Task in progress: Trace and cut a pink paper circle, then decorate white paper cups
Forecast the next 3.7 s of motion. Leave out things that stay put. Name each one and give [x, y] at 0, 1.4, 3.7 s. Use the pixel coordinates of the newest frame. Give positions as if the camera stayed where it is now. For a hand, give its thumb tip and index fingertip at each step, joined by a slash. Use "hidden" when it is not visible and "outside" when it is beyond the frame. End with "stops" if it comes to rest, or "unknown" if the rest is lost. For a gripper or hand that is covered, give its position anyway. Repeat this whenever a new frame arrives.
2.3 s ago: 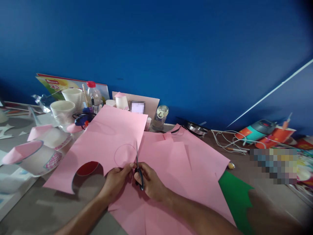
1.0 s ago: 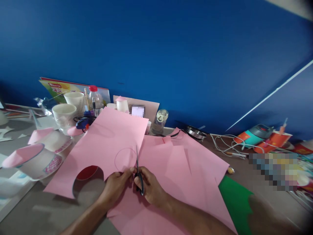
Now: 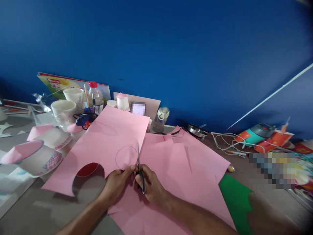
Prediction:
left hand: [137, 166]/[130, 182] [136, 166]/[134, 176] [123, 159]/[123, 168]
right hand: [135, 175]/[136, 174] [134, 179]/[135, 175] [135, 184]/[135, 180]

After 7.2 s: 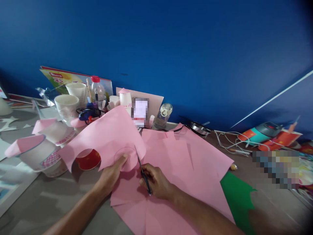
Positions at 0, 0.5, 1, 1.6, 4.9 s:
pink paper sheet with traced circle: [111, 136] [112, 136] [112, 135] [117, 136] hidden
right hand: [135, 182]/[139, 175] [136, 182]/[139, 175] [138, 183]/[140, 176] [137, 182]/[138, 175] [149, 178]/[146, 177]

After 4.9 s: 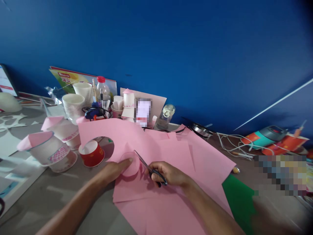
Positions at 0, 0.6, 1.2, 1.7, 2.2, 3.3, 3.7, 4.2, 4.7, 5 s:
pink paper sheet with traced circle: hidden [126, 138] [128, 137] [133, 139] [136, 142] [136, 142] [137, 142] [137, 143] [148, 146] [148, 147]
right hand: [151, 176]/[147, 176] [149, 175]/[145, 174] [147, 173]/[143, 173] [147, 174]/[145, 175] [146, 176]/[144, 176] [142, 176]/[143, 177] [142, 177]/[143, 177] [142, 177]/[142, 178] [145, 166]/[143, 167] [140, 174]/[140, 171]

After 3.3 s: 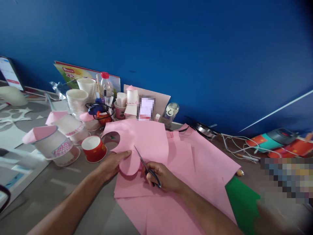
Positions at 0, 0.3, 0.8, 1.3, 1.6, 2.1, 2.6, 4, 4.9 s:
pink paper sheet with traced circle: [139, 140] [139, 140] [139, 140] [151, 144] stops
black-handled scissors: [146, 167] [146, 167] [145, 167] [150, 161] [146, 163] stops
right hand: [144, 174]/[145, 175] [144, 175]/[144, 175] [144, 175]/[144, 176] [147, 164]/[145, 165] [142, 171]/[142, 169] stops

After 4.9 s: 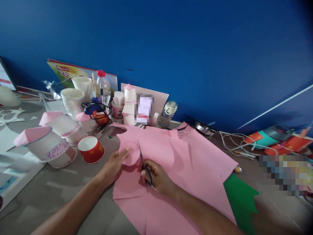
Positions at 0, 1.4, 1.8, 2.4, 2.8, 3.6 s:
pink paper sheet with traced circle: [148, 145] [150, 151] [150, 151] [151, 151] stops

